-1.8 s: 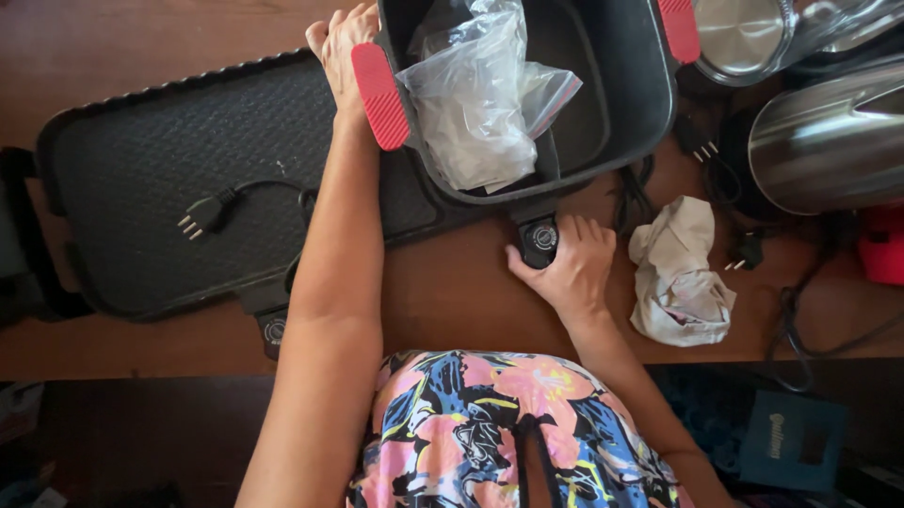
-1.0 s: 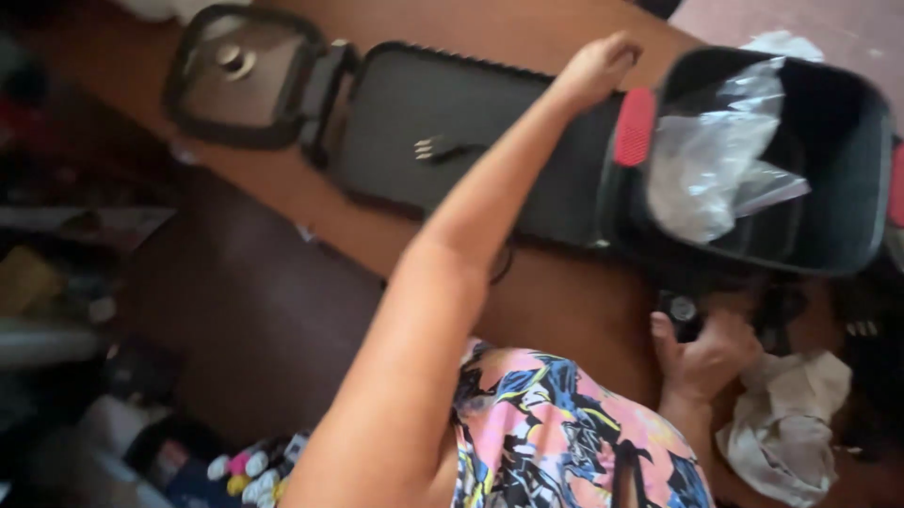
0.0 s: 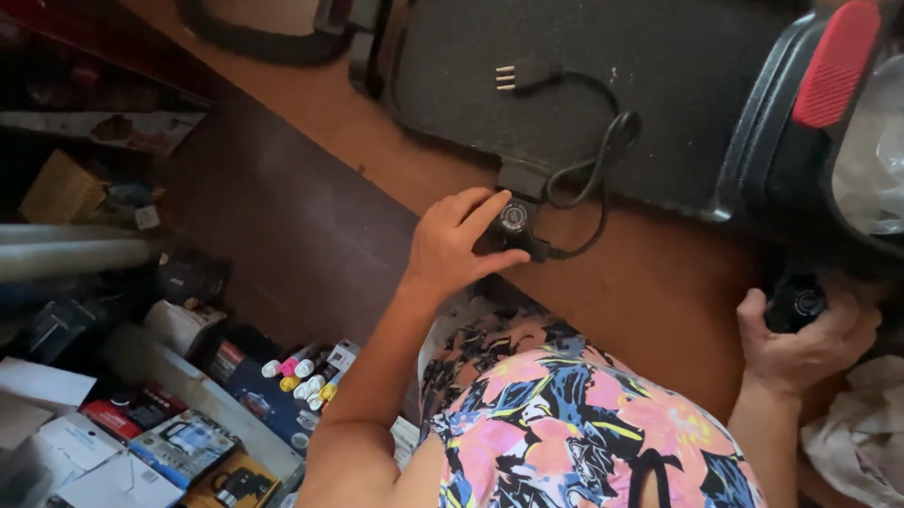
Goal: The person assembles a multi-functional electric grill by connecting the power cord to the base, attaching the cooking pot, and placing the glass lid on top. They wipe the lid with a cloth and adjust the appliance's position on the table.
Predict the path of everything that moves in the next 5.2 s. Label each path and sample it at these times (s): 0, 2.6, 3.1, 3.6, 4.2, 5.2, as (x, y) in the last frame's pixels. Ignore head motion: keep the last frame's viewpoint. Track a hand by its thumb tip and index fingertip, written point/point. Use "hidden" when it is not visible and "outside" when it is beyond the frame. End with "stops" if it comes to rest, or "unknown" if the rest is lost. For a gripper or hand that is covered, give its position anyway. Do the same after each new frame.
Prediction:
square glass lid with knob: (263, 14) (263, 14) outside outside outside (822, 340)
black elastic fabric rim cover: (261, 40) (261, 40) outside outside outside (895, 381)
left hand: (528, 252)/(506, 198) outside outside outside (867, 461)/outside (686, 252)/(671, 311)

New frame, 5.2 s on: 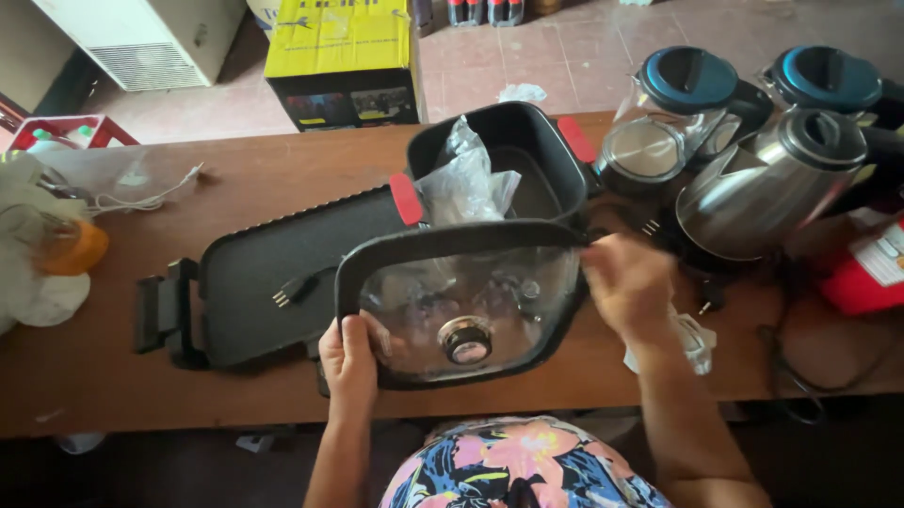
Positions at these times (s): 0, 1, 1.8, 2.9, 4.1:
square glass lid with knob: (463, 308) (460, 316) (477, 325) (649, 304) (521, 265)
black elastic fabric rim cover: (463, 299) (445, 284) (417, 286) (294, 269) hidden
left hand: (352, 311)/(390, 347) (351, 307)/(371, 335) (358, 277)/(380, 265) (223, 222)/(249, 228) (422, 311)/(454, 306)
right hand: (581, 253)/(592, 257) (536, 280)/(547, 214) (571, 325)/(568, 334) (752, 382)/(777, 345) (690, 325)/(637, 322)

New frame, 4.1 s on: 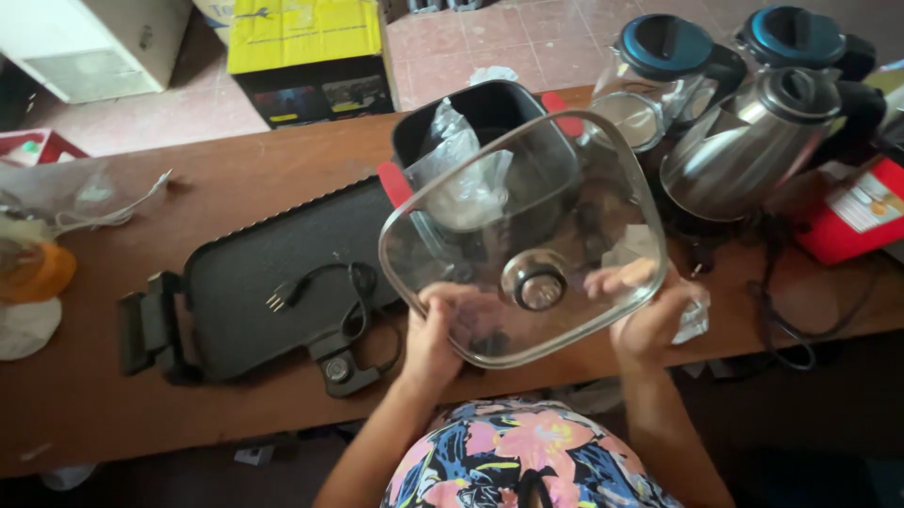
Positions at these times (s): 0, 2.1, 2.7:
square glass lid with knob: (523, 243) (576, 264) (527, 192)
off-white cleaning cloth: (667, 289) (619, 234) (518, 289)
left hand: (431, 298)/(461, 291) (475, 287)/(483, 297) (410, 254)/(438, 260)
right hand: (699, 283)/(644, 286) (597, 302)/(553, 294) (463, 332)/(452, 322)

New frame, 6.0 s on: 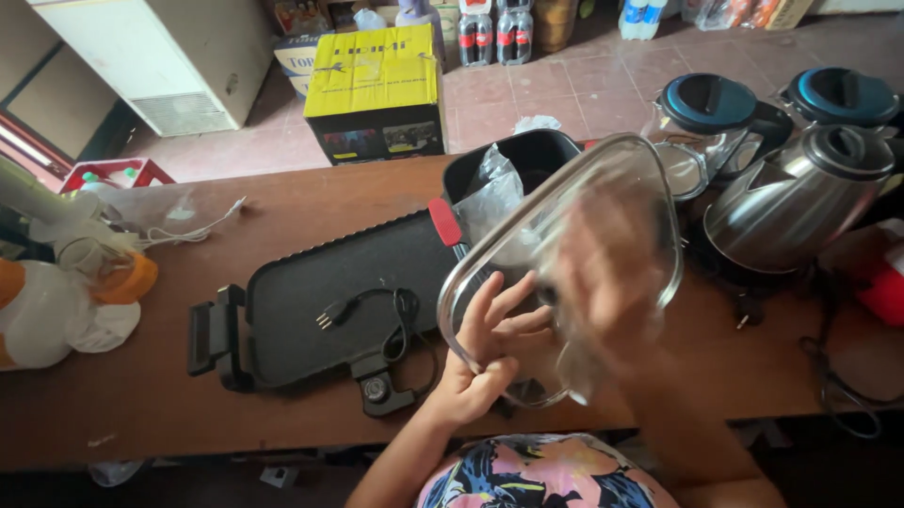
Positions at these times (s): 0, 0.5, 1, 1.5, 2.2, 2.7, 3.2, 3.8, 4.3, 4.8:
square glass lid with knob: (558, 268) (542, 264) (518, 264) (510, 244) (493, 249) (503, 256) (486, 251) (576, 231) (545, 240) (563, 269)
off-white cleaning cloth: (593, 296) (584, 309) (615, 261) (552, 311) (590, 285) (597, 289) (581, 337) (627, 346) (584, 342) (558, 361)
left hand: (514, 357)/(499, 279) (498, 343)/(478, 274) (472, 325)/(440, 270) (446, 310)/(421, 268) (426, 322)/(407, 275) (431, 315)/(434, 282) (410, 300)/(378, 255) (490, 291)/(419, 249) (532, 287)/(535, 314) (491, 346)/(516, 306)
right hand: (559, 264)/(550, 230) (551, 296)/(537, 274) (573, 243)/(565, 217) (534, 331)/(513, 324) (555, 301)/(542, 282) (572, 281)/(570, 265) (578, 362)/(569, 329) (669, 309)/(678, 267) (531, 397)/(522, 387) (577, 292)/(604, 263)

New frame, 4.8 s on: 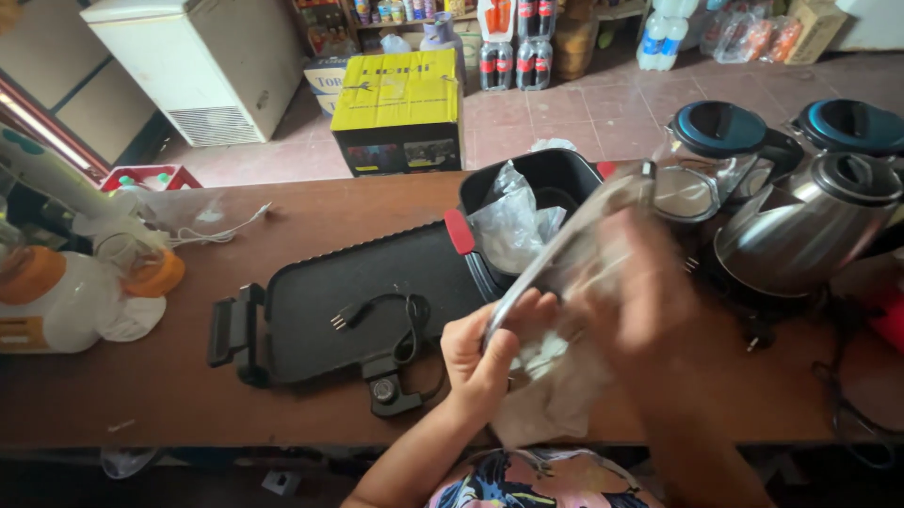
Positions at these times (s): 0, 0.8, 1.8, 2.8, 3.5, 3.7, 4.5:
square glass lid with knob: (572, 268) (554, 268) (552, 253) (520, 236) (584, 300) (559, 303) (524, 221)
off-white cleaning cloth: (565, 360) (561, 361) (522, 348) (617, 257) (612, 272) (656, 277) (586, 371)
left hand: (502, 336)/(526, 303) (487, 327)/(510, 296) (472, 328)/(489, 313) (397, 278)/(444, 263) (516, 313)/(530, 312) (468, 309)/(504, 301) (359, 256)/(408, 249)
right hand: (586, 294)/(612, 268) (565, 290)/(577, 276) (512, 324)/(517, 290) (610, 245)/(600, 217) (569, 308)/(555, 290) (656, 230)/(652, 212) (602, 302)/(591, 294)

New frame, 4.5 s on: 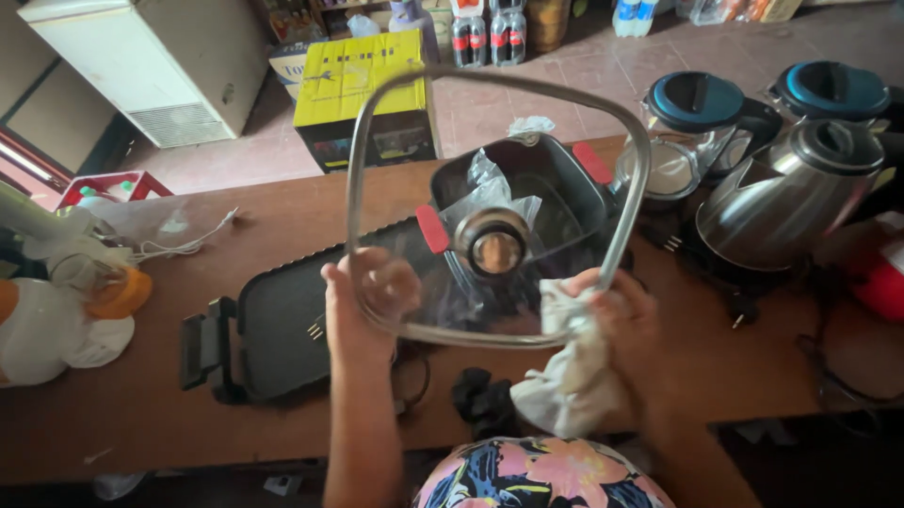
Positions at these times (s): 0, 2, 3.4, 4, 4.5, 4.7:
square glass lid with knob: (497, 214) (459, 232) (497, 267) (491, 280) (469, 174) (508, 176)
off-white cleaning cloth: (572, 367) (604, 298) (511, 322) (534, 291) (645, 341) (649, 348)
left hand: (323, 266)/(378, 252) (343, 297)/(393, 287) (492, 219)/(479, 269) (465, 264)/(486, 246) (434, 146)/(444, 122) (505, 137)/(499, 127)
right hand: (584, 294)/(573, 286) (612, 270)/(628, 251) (516, 225)/(552, 216) (507, 269)/(498, 244) (657, 288)/(658, 266) (635, 302)/(640, 284)

